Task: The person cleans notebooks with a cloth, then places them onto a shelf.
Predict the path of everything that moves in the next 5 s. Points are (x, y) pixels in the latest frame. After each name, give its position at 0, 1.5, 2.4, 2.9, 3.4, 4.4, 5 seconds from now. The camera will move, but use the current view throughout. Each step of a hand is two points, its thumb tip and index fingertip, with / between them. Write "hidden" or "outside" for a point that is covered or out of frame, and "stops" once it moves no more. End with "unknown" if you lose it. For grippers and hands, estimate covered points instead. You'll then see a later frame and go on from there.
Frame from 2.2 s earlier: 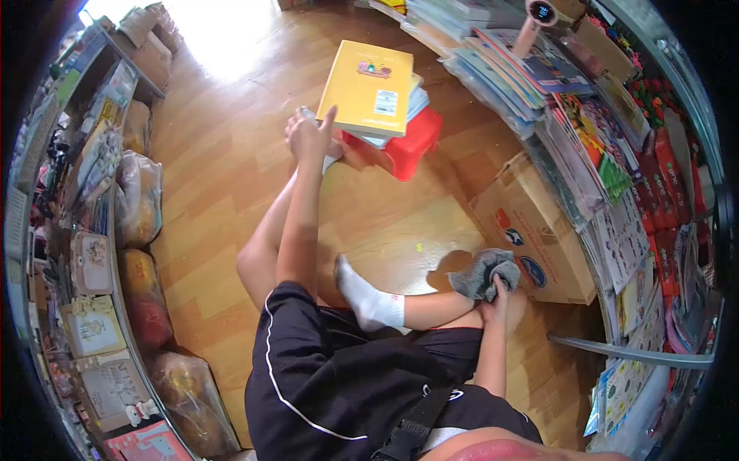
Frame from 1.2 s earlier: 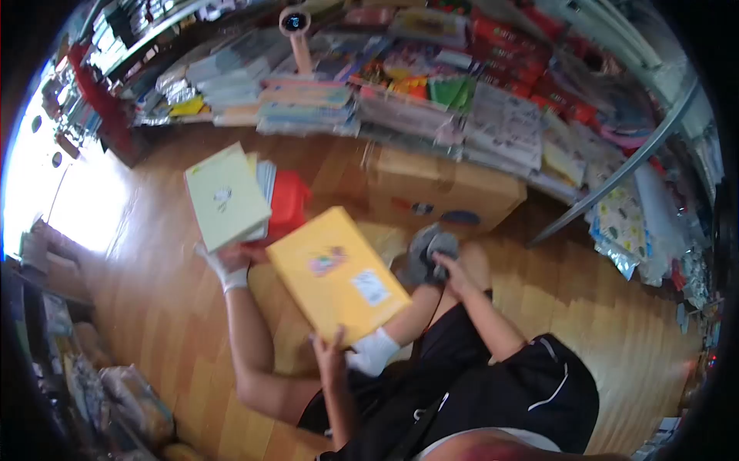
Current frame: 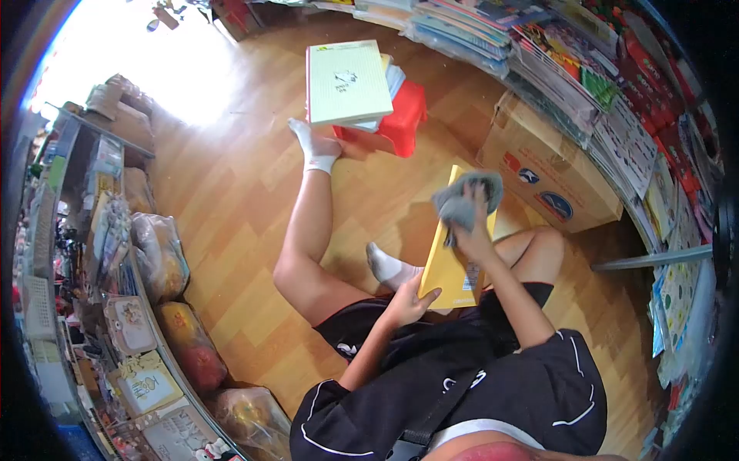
yellow Happy Day notebook: (457, 244) (426, 198) (409, 240) (466, 211) hidden hidden hidden
gray cleaning cloth: (466, 201) (472, 242) (463, 232) (517, 237) (532, 229) (523, 231) (524, 229)
left hand: (439, 290)/(438, 272) (408, 257)/(400, 233) (393, 226)/(416, 214) (444, 252)/(442, 236) unknown
right hand: (446, 223)/(464, 183) (461, 256)/(463, 236) (457, 246)/(462, 216) (508, 247)/(513, 229) (533, 234)/(534, 219) (526, 234)/(522, 220) (527, 233)/(523, 222)

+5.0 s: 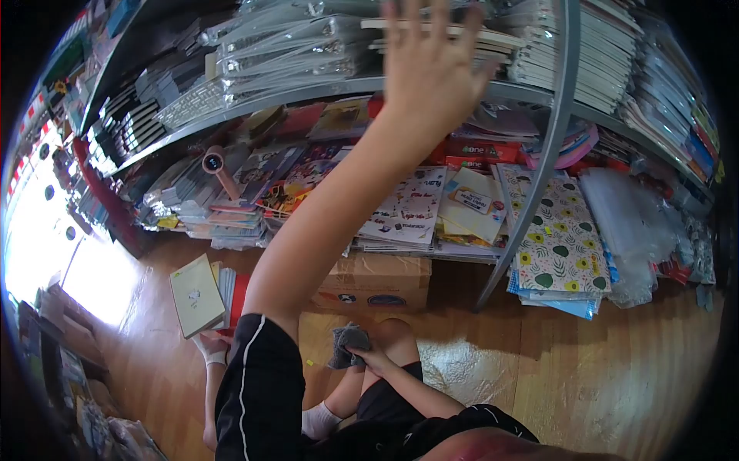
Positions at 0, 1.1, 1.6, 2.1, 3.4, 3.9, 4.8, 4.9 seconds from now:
yellow Happy Day notebook: (485, 32) (452, 31) (452, 31) (452, 31) hidden hidden hidden hidden
gray cleaning cloth: (349, 345) (359, 338) hidden hidden (342, 338) (341, 336) (306, 385) (307, 387)
pale green grid notebook with pink spine: (196, 296) (196, 296) (196, 296) (196, 296) (205, 307) (207, 338) (272, 369) (267, 370)
left hand: (478, 54)/outside (418, 3)/outside outside unknown

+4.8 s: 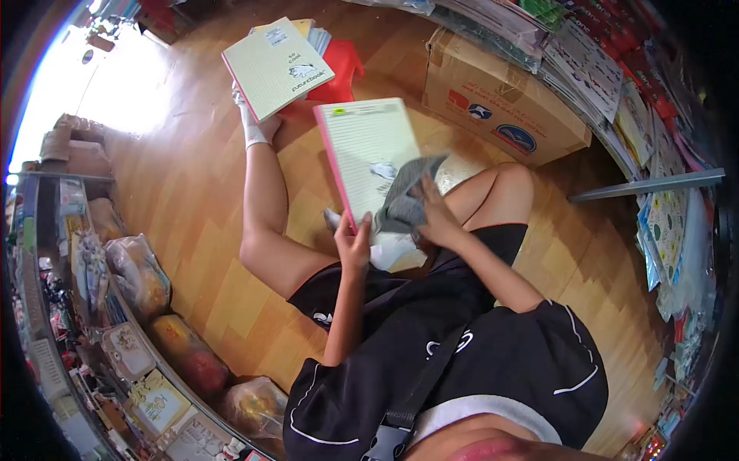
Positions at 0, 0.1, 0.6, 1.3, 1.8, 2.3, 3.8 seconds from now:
gray cleaning cloth: (406, 198) (405, 202) (376, 152) (456, 169) (455, 167) stops
pale green grid notebook with pink spine: (372, 165) (363, 166) (436, 196) (339, 176) stops
left hand: (369, 218)/(365, 206) (359, 216)/(356, 206) (388, 231)/(390, 214) (317, 172)/(298, 171) (270, 105)/(270, 104) (270, 104)/(270, 105) (238, 80)/(252, 65)
right hand: (416, 220)/(413, 182) (412, 215)/(413, 187) (452, 163)/(429, 159) (461, 169)/(459, 159) (457, 168)/(457, 159) stops

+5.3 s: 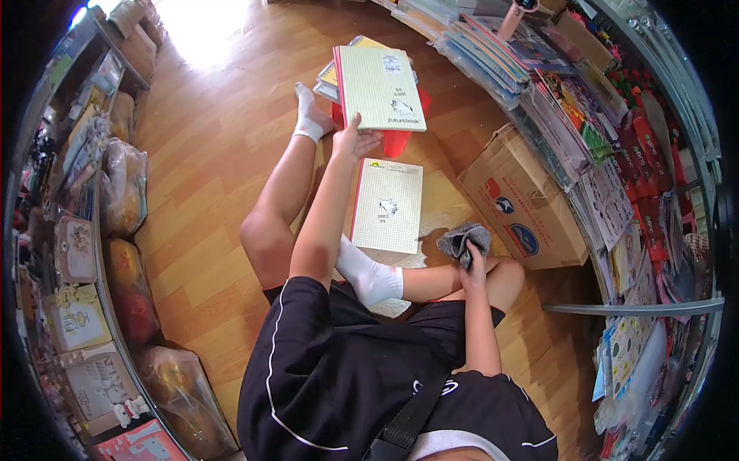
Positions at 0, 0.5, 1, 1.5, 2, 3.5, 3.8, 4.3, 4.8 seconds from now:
gray cleaning cloth: (464, 243) (463, 241) (434, 232) (463, 244) (427, 264) (491, 227) (483, 226) (470, 224) (471, 228)
pale green grid notebook with pink spine: (380, 89) (388, 145) (438, 209) (425, 223) (394, 248) (424, 240) (416, 248) (422, 264) (405, 247)
left hand: (360, 113)/(370, 131) (367, 182)/(370, 176) (408, 264)/(403, 231) (398, 271)/(394, 240) (370, 237)/(377, 224) (358, 206)/(394, 215) (373, 219)/(385, 220) (384, 223)/(408, 227) (368, 211)/(384, 218)
right hand: (469, 243)/(470, 234) (468, 241)/(470, 234) (420, 266)/(437, 231) (456, 248)/(466, 232) (445, 288)/(444, 278) (480, 239)/(457, 228) (473, 242)/(455, 233) (463, 244)/(441, 236) (479, 237)/(462, 229)

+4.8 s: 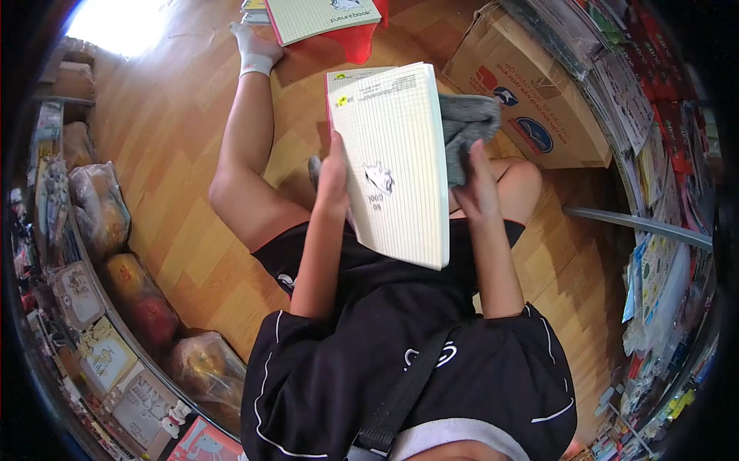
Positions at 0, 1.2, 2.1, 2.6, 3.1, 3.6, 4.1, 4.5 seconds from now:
gray cleaning cloth: (468, 129) (500, 143) (441, 149) (471, 142) (424, 201) (405, 126) (415, 125) (465, 157)
pale green grid notebook with pink spine: (390, 165) (355, 114) stops
pale green grid notebook with pink spine: (322, 15) outside (411, 156) (406, 153) (371, 128) (360, 173) (339, 170) (367, 157)
left hand: (334, 133)/(359, 136) (300, 21)/(301, 34) (378, 203)/(375, 176) (368, 200)/(368, 182) (305, 92)/(301, 68) (238, 23)/(285, 24) (236, 45)/(273, 24) (287, 163)/(333, 143)
right hand: (481, 141)/(457, 131) (527, 154)/(517, 139) (429, 184)/(418, 142) (464, 145)/(470, 123) (408, 218)/(407, 176) (381, 180)/(374, 143) (401, 127)/(405, 105) (443, 143)/(443, 146)

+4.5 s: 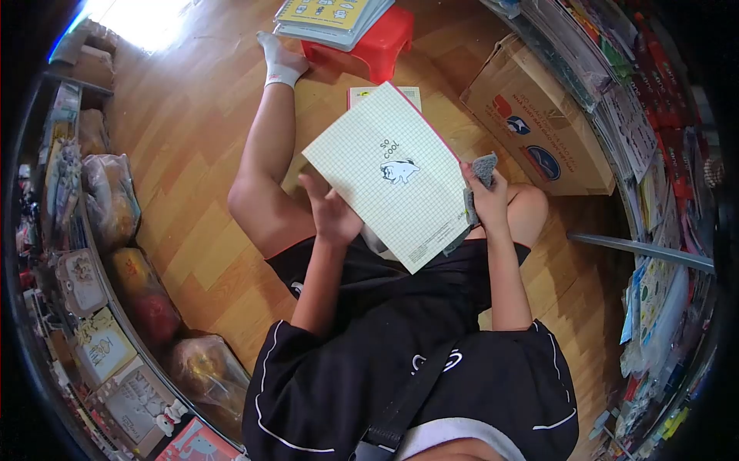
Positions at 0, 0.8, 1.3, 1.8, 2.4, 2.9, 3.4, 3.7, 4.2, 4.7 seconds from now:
gray cleaning cloth: (480, 182) (478, 181) (478, 182) (481, 178) (422, 132) (502, 164) (362, 166) (398, 161) (415, 128) (451, 134)
pale green grid notebook with pink spine: (390, 176) (387, 135) (386, 127) stops
yellow spiral cartoon notebook: (326, 9) (326, 9) outside (326, 7) (425, 204) (438, 165) (402, 195) (397, 178) (385, 137) (387, 138)
left hand: (315, 175)/(360, 161) (363, 117)/(340, 114) (314, 11)/(270, 7) (311, 26)/(283, 25) (399, 224)/(381, 209) (392, 204)/(377, 183) (266, 27)/(307, 26) unknown
right hand: (461, 168)/(461, 171) (507, 164)/(494, 160) (502, 163)/(491, 159) (513, 166)/(495, 157) (410, 167)/(424, 130) (471, 175)/(462, 165) (371, 210)/(377, 164) (395, 200)/(407, 169) (413, 161)/(416, 132) (459, 147)/(467, 140)

